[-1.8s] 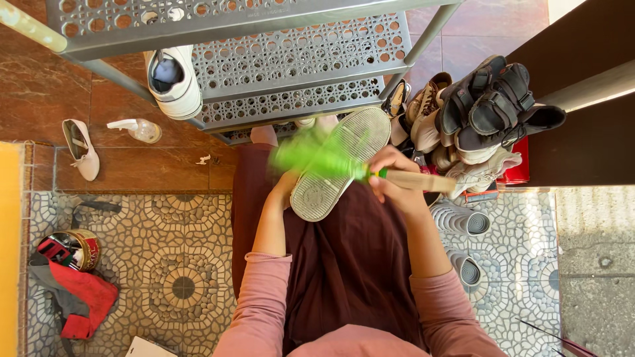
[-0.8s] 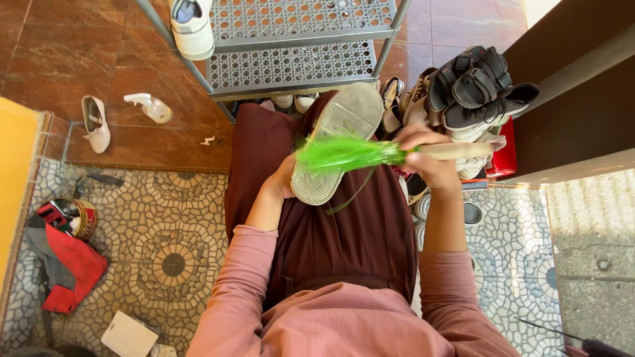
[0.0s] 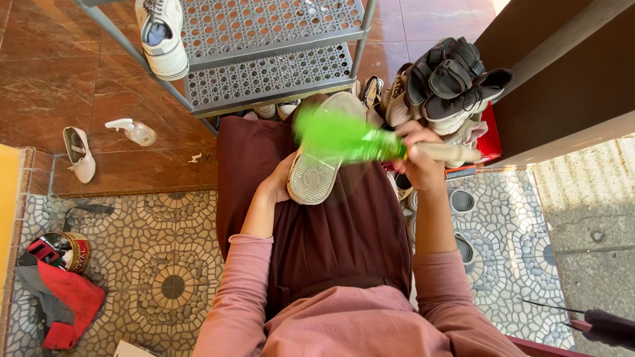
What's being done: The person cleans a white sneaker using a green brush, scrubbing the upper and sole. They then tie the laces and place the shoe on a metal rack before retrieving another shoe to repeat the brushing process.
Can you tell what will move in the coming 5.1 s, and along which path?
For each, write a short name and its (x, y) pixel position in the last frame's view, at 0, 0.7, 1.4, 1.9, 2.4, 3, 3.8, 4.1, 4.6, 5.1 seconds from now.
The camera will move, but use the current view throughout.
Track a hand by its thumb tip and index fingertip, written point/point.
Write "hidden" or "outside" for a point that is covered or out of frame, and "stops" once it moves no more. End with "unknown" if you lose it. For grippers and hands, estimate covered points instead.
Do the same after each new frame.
green brush with wooden handle: (382, 145) (418, 116) (380, 161) (373, 159) (369, 146) (393, 121) (369, 140) (379, 158) (372, 160) (376, 157)
right hand: (406, 148)/(402, 143) (401, 129)/(407, 125) (406, 138)/(400, 139) (388, 151)/(399, 146) (385, 134)/(398, 138) (396, 128)/(401, 131) (383, 152)/(387, 149) (403, 164)/(415, 164) (387, 170)/(401, 170) (396, 165)/(407, 163)

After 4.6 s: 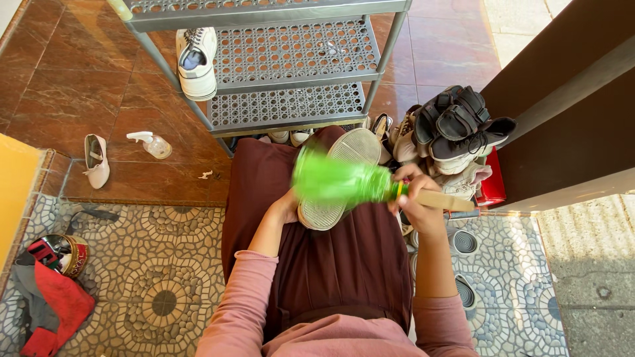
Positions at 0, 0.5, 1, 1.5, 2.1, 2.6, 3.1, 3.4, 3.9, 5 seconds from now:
green brush with wooden handle: (381, 186) (386, 184) (383, 174) (392, 159) (370, 188) (355, 200) (374, 181) (394, 152) (381, 177) (387, 175)
right hand: (396, 197)/(408, 198) (404, 193)/(415, 192) (395, 195)/(408, 194) (398, 183)/(412, 180) (388, 192)/(395, 185) (377, 194)/(378, 182) (396, 177)/(400, 167) (405, 171)/(412, 164) (406, 182)/(411, 175) (406, 173)/(408, 174)

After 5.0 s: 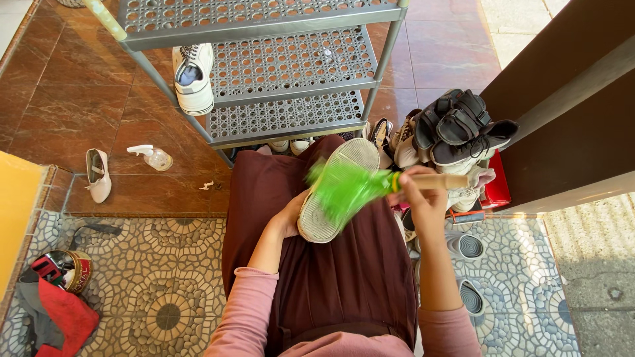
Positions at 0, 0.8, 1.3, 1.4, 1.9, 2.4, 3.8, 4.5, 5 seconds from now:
green brush with wooden handle: (383, 183) (374, 216) (370, 221) (366, 192) (382, 171) (388, 167) (371, 183) (411, 168) (392, 190)
right hand: (402, 181)/(405, 182) (408, 207)/(405, 200) (399, 206)/(395, 201) (388, 191)/(391, 187) (397, 181)/(401, 176) (403, 171)/(408, 168) (401, 180)/(404, 178) (415, 186)/(422, 185) (423, 197)/(427, 190)

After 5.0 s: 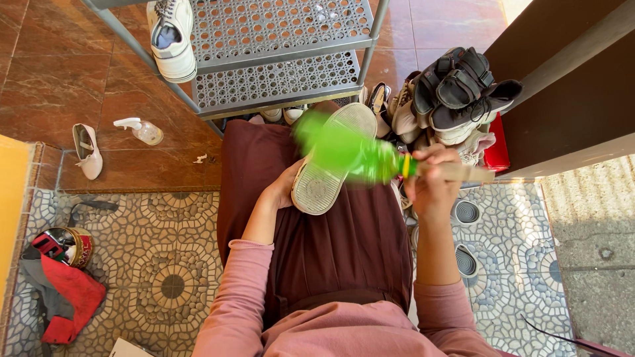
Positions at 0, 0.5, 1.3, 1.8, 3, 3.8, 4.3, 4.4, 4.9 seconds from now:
green brush with wooden handle: (391, 162) (387, 171) (397, 136) (392, 145) (376, 167) (370, 180) (368, 164) (396, 137) (395, 137)
right hand: (424, 169)/(428, 161) (422, 173)/(424, 166) (409, 159)/(417, 155) (408, 174)/(420, 164) (402, 162)/(413, 161) (406, 156)/(410, 155) (372, 159)/(381, 147) (389, 139)/(404, 132) (397, 136)/(403, 136)

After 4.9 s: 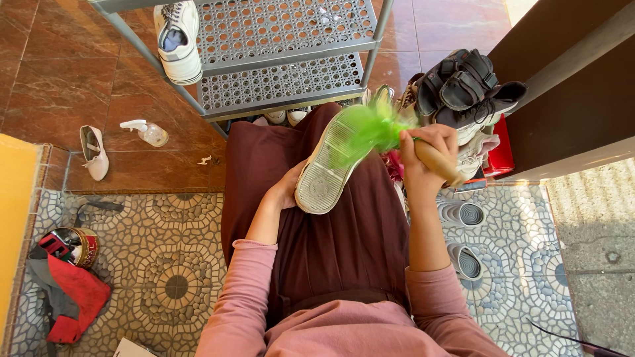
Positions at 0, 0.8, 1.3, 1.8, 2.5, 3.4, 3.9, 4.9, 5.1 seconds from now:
green brush with wooden handle: (397, 138) (363, 163) (386, 138) (374, 153) (409, 112) (373, 135) (374, 135) (372, 144) (374, 134)
right hand: (399, 136)/(406, 137) (383, 155)/(384, 153) (409, 146)/(412, 143) (392, 154)/(400, 154) (396, 120)/(402, 119) (379, 136)/(385, 131) (375, 141)/(384, 133) (374, 145)/(382, 143) (377, 157)/(384, 152)

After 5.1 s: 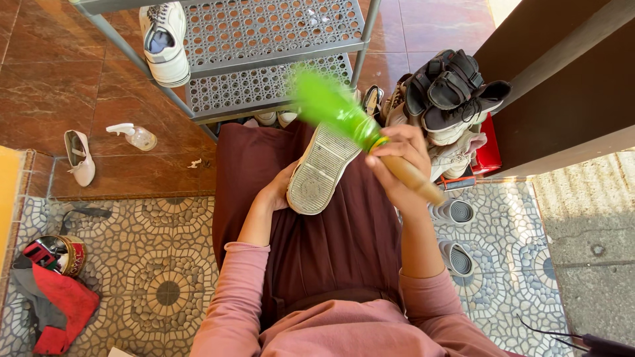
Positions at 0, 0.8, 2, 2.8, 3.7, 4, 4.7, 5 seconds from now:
white sneaker with ribbed sole: (324, 163) (327, 157) (327, 159) (334, 175) (327, 160) (323, 165) stops
green brush with wooden handle: (364, 133) (411, 116) (357, 162) (389, 133) (389, 130) (369, 145) (393, 136) (353, 174)
left hand: (304, 162)/(318, 163) (303, 155)/(320, 164) (302, 158)/(319, 169) (307, 170)/(318, 173) (290, 158)/(302, 161) (289, 158)/(303, 164) (287, 160)/(298, 162) (287, 157)/(301, 166)
right hand: (367, 156)/(374, 151) (392, 132)/(395, 130) (378, 164)/(387, 162) (379, 139)/(392, 139) (375, 141)/(382, 129) (372, 148)/(373, 138) (376, 144)/(377, 144) (358, 178)/(358, 176)

